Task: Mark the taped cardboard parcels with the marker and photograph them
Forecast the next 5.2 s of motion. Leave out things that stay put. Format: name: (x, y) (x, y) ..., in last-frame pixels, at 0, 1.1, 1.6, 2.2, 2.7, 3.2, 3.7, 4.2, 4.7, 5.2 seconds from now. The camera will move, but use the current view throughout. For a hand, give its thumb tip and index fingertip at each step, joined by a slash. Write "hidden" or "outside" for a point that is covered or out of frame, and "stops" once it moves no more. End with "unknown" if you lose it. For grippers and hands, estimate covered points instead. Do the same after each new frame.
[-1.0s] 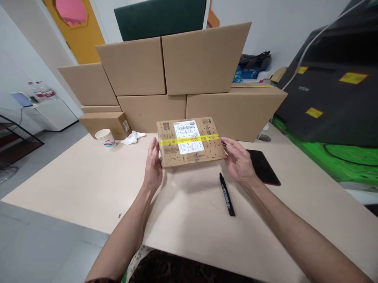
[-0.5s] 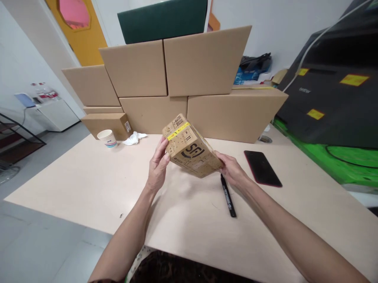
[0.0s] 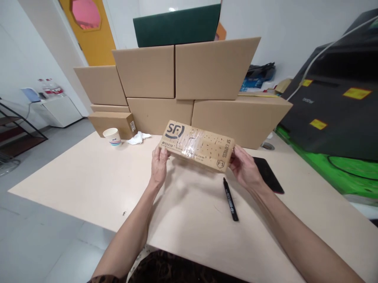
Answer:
small cardboard parcel with yellow tape: (197, 146) (226, 166) (224, 159) (225, 157) (224, 157) (220, 156) (215, 155) (219, 156) stops
black marker pen: (230, 200) (230, 200) (234, 202) (280, 165) (274, 156) (275, 144) (253, 156) (252, 169) (246, 170) (248, 168)
left hand: (163, 147)/(168, 144) (200, 191)/(194, 148) (204, 187)/(213, 162) (206, 186)/(209, 157) (201, 185)/(199, 149) unknown
right hand: (231, 147)/(224, 147) (236, 200)/(216, 197) (235, 198)/(222, 200) (266, 158)/(258, 167) (270, 142)/(254, 156) (278, 134)/(255, 144) (233, 151)/(232, 150) (225, 158)/(222, 161) (221, 160)/(220, 165) (222, 157)/(222, 163)

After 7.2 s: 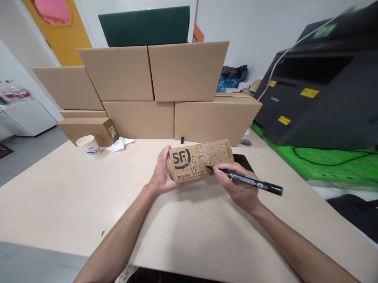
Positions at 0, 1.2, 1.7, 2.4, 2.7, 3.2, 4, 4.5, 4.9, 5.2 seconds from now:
black marker pen: (245, 180) (214, 212) stops
black smartphone with red edge: (244, 166) (244, 166) (243, 168) (265, 164) (230, 177) (204, 179) (203, 170) (198, 174) (200, 169) (200, 169)
right hand: (216, 171)/(215, 170) (235, 182)/(230, 181) (233, 171)/(252, 162) (268, 167)/(270, 160) (242, 177)/(247, 163) (218, 175)/(220, 163) (215, 167)/(215, 156) (209, 172)/(209, 158) (212, 170)/(215, 156) (210, 168)/(212, 156)

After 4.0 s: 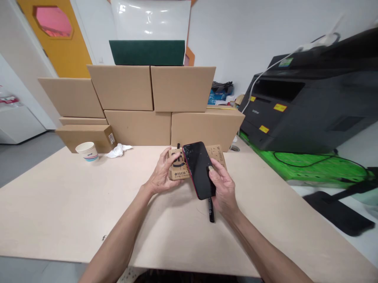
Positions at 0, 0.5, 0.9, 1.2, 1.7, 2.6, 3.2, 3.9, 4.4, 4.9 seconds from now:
small cardboard parcel with yellow tape: (196, 162) (199, 162) (199, 161) (200, 161) (200, 161) (200, 162) (199, 164) (199, 162) (200, 162) (186, 164)
black smartphone with red edge: (200, 170) (196, 173) (198, 169) (197, 169) (197, 169) (197, 169) (221, 167) (232, 175) (231, 174) (223, 175)
left hand: (183, 180)/(180, 154) (183, 181)/(186, 160) (185, 181)/(184, 155) (185, 180)/(183, 154) (186, 181)/(182, 153) (187, 182)/(182, 153) (187, 182)/(177, 151) (187, 182)/(178, 151) (187, 183)/(178, 151) (175, 162)/(157, 144)
right hand: (210, 169)/(209, 160) (205, 173)/(205, 161) (207, 171)/(209, 159) (206, 170)/(207, 160) (206, 170)/(207, 160) (205, 170)/(206, 159) (231, 168)/(235, 159) (235, 169)/(238, 170) (225, 178)/(239, 169) (216, 169)/(218, 160)

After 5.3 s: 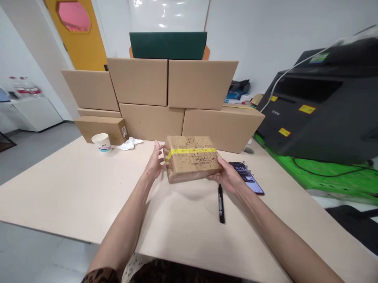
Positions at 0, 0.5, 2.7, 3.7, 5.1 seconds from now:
small cardboard parcel with yellow tape: (191, 158) (189, 156) (178, 149) (187, 150) (185, 153)
left hand: (159, 139)/(166, 146) (160, 142)/(169, 138) (164, 144)/(166, 148) (175, 148)/(169, 137) (172, 148)/(167, 139)
right hand: (216, 156)/(210, 156) (212, 162)/(206, 165) (204, 135)/(193, 139) (222, 132)/(209, 136) (208, 138)/(200, 136)

